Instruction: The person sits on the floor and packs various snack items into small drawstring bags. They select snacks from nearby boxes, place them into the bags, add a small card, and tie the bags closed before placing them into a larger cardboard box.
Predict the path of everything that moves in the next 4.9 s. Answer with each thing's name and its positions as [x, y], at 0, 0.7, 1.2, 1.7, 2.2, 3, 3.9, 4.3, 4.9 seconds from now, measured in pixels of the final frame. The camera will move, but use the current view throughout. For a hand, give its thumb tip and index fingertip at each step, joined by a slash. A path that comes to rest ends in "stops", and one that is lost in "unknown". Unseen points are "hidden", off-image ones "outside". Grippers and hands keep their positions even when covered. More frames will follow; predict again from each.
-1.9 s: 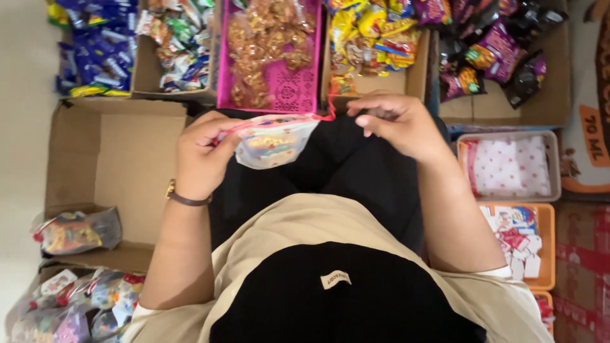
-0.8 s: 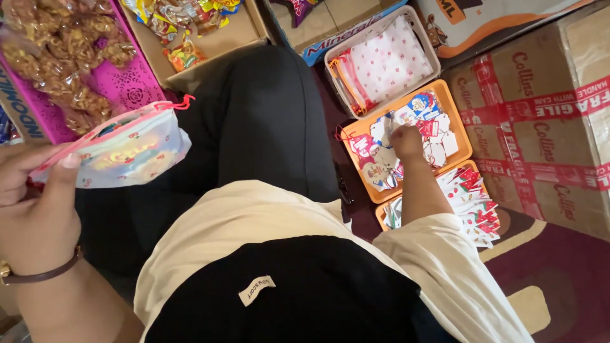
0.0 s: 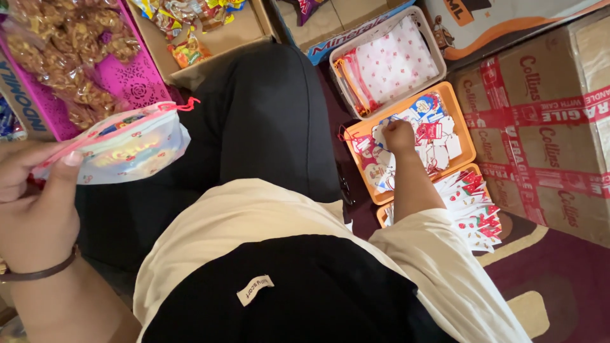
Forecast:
filled translucent drawstring pouch: [131, 147] [140, 149] [183, 151] [186, 153] [189, 145] [179, 162] [219, 149] [195, 153] [164, 219]
blue and white gift tag: [389, 127] [407, 87] [319, 101] [266, 112] [242, 120] [204, 126] [255, 136] [232, 96] [201, 213]
left hand: [72, 150]/[67, 143] [93, 150]/[83, 144] [140, 154]/[142, 148] [154, 152]/[155, 148] [157, 155]/[157, 149] [144, 166]/[143, 157] [133, 180]/[132, 175] [70, 182]/[100, 185] [116, 196]/[125, 180]
right hand: [387, 128]/[387, 132] [410, 75]/[417, 73] [344, 72]/[349, 67] [297, 106]/[287, 93] [245, 124]/[236, 95] [238, 128]/[236, 128] [336, 75]/[342, 64] [369, 69]/[380, 59] [185, 144]/[156, 122]

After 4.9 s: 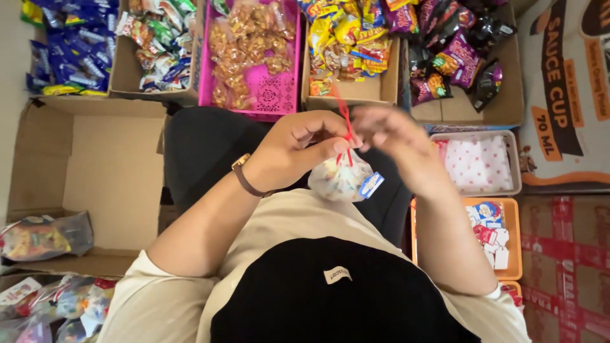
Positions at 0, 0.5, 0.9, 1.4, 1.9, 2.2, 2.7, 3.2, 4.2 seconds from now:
filled translucent drawstring pouch: [340, 177] [309, 170] [280, 167] [302, 154] [293, 178] [283, 165] [280, 171] [271, 159] [308, 183]
blue and white gift tag: [371, 185] [337, 188] [305, 184] [316, 179] [326, 175] [315, 178] [298, 181] [284, 185] [315, 203]
left hand: [350, 144]/[355, 138] [303, 125]/[309, 119] [308, 117]/[315, 120] [302, 122]/[319, 112] [297, 128]/[318, 126] [292, 128]/[316, 122] [295, 122]/[295, 96] [250, 82]/[239, 61] [319, 188]/[325, 160]
right hand: [378, 137]/[360, 116] [343, 132]/[336, 131] [315, 161]/[311, 164] [313, 134]/[306, 129] [318, 155]/[306, 161] [316, 146]/[299, 143] [304, 157]/[295, 157] [311, 189]/[299, 189] [298, 117]/[295, 116]

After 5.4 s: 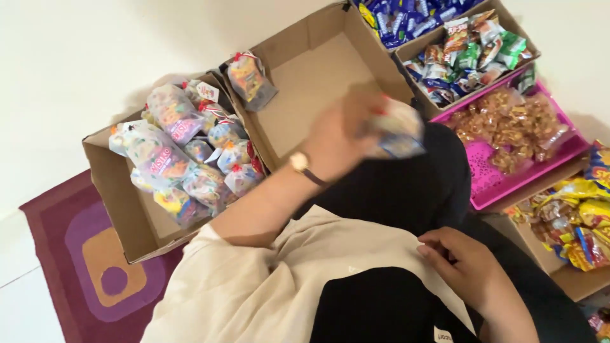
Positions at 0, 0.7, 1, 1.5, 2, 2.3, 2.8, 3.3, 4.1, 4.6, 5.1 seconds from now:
filled translucent drawstring pouch: [396, 129] [264, 101] [265, 106] [271, 97] [260, 97] stops
blue and white gift tag: [400, 146] [264, 94] [263, 98] [276, 88] [261, 91] [267, 91] stops
left hand: [383, 135]/[383, 105] [252, 91]/[245, 83] [249, 95]/[247, 85] [278, 96]/[269, 92] [276, 127]/[278, 107] [291, 111]/[282, 106] [406, 112]/[405, 117] [432, 133]/[414, 130] [521, 203]/[500, 194] outside [561, 273]/[578, 276]
right hand: [423, 248]/[419, 247] [467, 230]/[463, 225] [468, 218]/[464, 217] [510, 244]/[506, 240] [546, 278]/[544, 275] [589, 317]/[582, 310] outside outside outside outside outside

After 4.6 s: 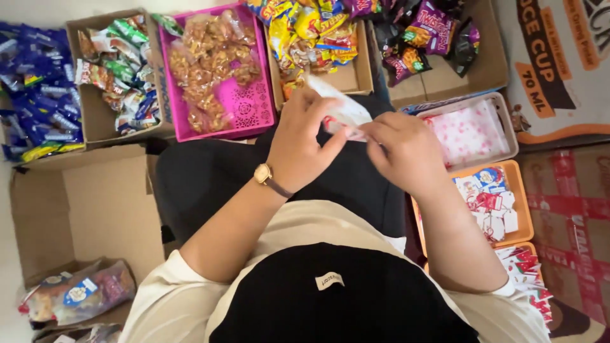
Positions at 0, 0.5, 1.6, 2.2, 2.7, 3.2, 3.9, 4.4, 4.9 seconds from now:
pink-patterned drawstring pouch: [337, 107] [301, 115] [298, 140] [309, 116] [308, 115] [306, 116] [303, 98] [306, 105] [346, 147]
purple and black snack packet: [407, 64] [407, 64] [407, 64] [407, 64] [407, 64] [407, 64] [394, 76] [410, 61] [380, 102]
left hand: [348, 129]/[341, 100] [291, 142]/[293, 134] [292, 156]/[293, 149] [294, 152]/[302, 140] [293, 143]/[301, 127] [286, 123]/[296, 103] [291, 108]/[293, 81] [290, 118]/[297, 88] [319, 157]/[332, 140]
right hand: [371, 134]/[363, 133] [405, 120]/[386, 117] [322, 156]/[311, 156] [347, 151]/[327, 125] [345, 142]/[332, 121] [402, 74]/[400, 66] [392, 80]/[404, 82] [419, 64]/[423, 63] [422, 114]/[475, 51]

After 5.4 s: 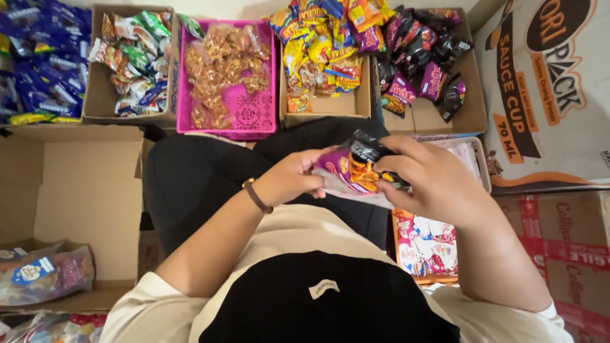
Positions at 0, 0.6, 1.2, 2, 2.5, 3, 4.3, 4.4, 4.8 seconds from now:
pink-patterned drawstring pouch: [351, 181] [324, 161] [314, 136] [317, 151] [310, 147] [288, 136] [285, 116] [287, 117] [287, 132]
purple and black snack packet: [357, 164] [332, 167] hidden hidden hidden [285, 134] [282, 115] [283, 117] [281, 130]
yellow snack packet: [343, 73] [343, 73] [343, 73] [343, 73] [343, 73] [343, 73] [347, 72] [346, 72] [329, 65]
left hand: [323, 182]/[343, 155] [326, 177]/[340, 140] [315, 170]/[336, 133] [304, 169]/[323, 133] [293, 159]/[310, 130] [260, 146]/[276, 114] [262, 124]/[272, 91] [263, 126]/[273, 93] [269, 138]/[273, 108]
right hand: [379, 184]/[382, 166] [344, 179]/[333, 173] [336, 163]/[327, 147] [299, 150]/[290, 144] [290, 166]/[280, 165] [308, 112]/[295, 112] [353, 74]/[355, 74] [355, 76]/[353, 73] [330, 65]/[340, 50]

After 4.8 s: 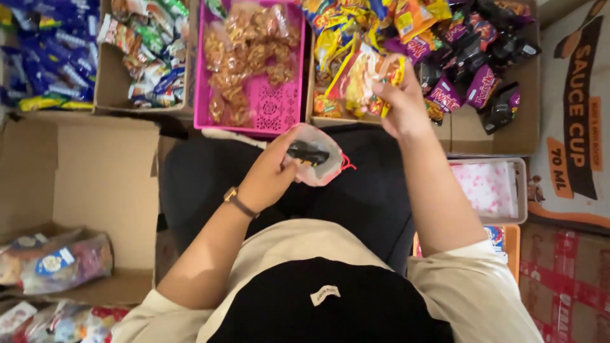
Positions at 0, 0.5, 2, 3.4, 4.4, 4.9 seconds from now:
pink-patterned drawstring pouch: [315, 155] [296, 164] [262, 159] [287, 166] [174, 118] [175, 120]
purple and black snack packet: [308, 153] hidden hidden [291, 158] [160, 116] [163, 118]
yellow snack packet: [370, 82] [303, 174] [269, 176] [286, 170] [172, 119] [171, 119]
left hand: [294, 161]/[301, 126] [280, 175]/[294, 140] [260, 182]/[269, 149] [265, 172]/[278, 160] [134, 59]/[136, 52] [126, 45]/[129, 48]
right hand: [372, 82]/[385, 63] [317, 183]/[312, 156] [271, 182]/[276, 169] [314, 171]/[308, 145] [198, 122]/[180, 85] [201, 126]/[183, 92]

